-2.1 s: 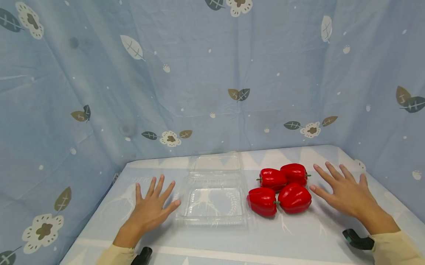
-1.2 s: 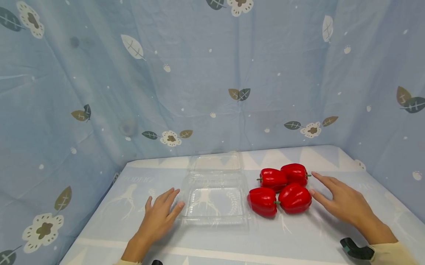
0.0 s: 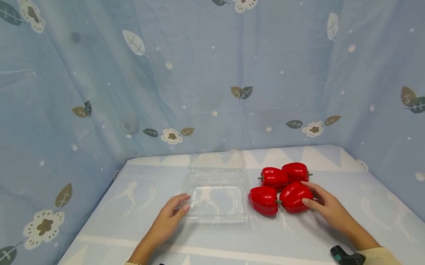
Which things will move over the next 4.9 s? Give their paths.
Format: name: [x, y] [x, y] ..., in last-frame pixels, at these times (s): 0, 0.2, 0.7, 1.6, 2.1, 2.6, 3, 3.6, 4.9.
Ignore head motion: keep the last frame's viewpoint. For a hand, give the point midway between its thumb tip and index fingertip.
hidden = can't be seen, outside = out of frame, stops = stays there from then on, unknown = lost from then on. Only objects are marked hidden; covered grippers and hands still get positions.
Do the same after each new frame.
red bell pepper: [296, 197] [296, 197] [296, 198] [298, 196] [297, 188] [289, 176] [277, 169] [262, 171] [240, 174]
right hand: [300, 191] [300, 193] [298, 192] [302, 190] [303, 182] [296, 174] [283, 166] [265, 167] [243, 170]

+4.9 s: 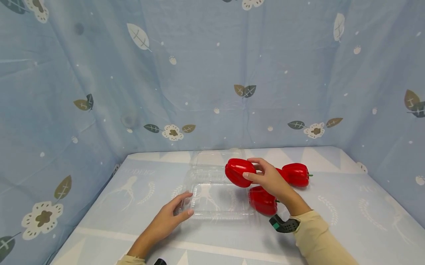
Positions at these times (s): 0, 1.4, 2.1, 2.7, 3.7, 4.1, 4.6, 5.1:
red bell pepper: [240, 172] [233, 174] [232, 178] [231, 181] stops
right hand: [244, 169] [234, 170] [230, 173] [228, 178] [228, 180] [228, 179] [229, 181] [237, 170]

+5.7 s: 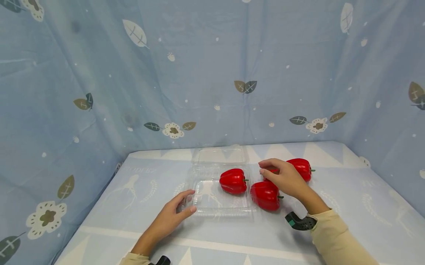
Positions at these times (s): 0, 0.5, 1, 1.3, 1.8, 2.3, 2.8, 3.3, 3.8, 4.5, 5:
red bell pepper: [265, 196] [265, 196] [265, 196] [265, 196] [266, 195] [272, 191] [273, 188] [275, 186] [274, 184] [274, 176] [271, 173]
right hand: [258, 169] [270, 176] [273, 183] [270, 188] [270, 188] [277, 184] [278, 180] [281, 178] [280, 177] [278, 168] [275, 163]

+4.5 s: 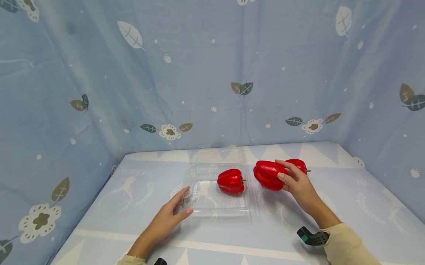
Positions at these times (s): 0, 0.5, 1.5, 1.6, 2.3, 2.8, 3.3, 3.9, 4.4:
red bell pepper: [270, 175] [268, 172] [253, 168] [252, 167] [238, 166] [231, 164] [225, 165] [213, 168] [209, 170]
right hand: [275, 168] [271, 163] [256, 162] [254, 162] [240, 161] [232, 160] [225, 161] [215, 163] [209, 164]

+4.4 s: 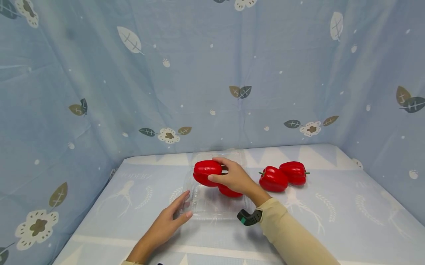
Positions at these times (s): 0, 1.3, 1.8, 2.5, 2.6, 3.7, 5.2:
red bell pepper: [208, 173] [202, 179] [202, 182] stops
right hand: [209, 167] [200, 175] [198, 178] [198, 182] [198, 183] [202, 184] [235, 172]

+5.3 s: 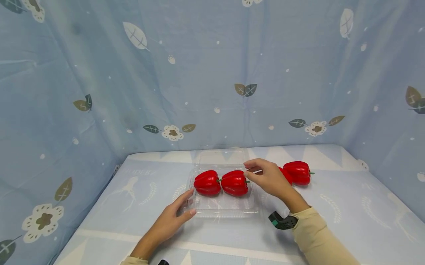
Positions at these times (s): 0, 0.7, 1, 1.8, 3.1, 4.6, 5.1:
red bell pepper: [285, 174] [285, 174] [285, 174] [274, 179] [271, 177] [267, 172] [264, 170]
right hand: [243, 170] [267, 165] [273, 166] [276, 171] [269, 174] [270, 165] [268, 162]

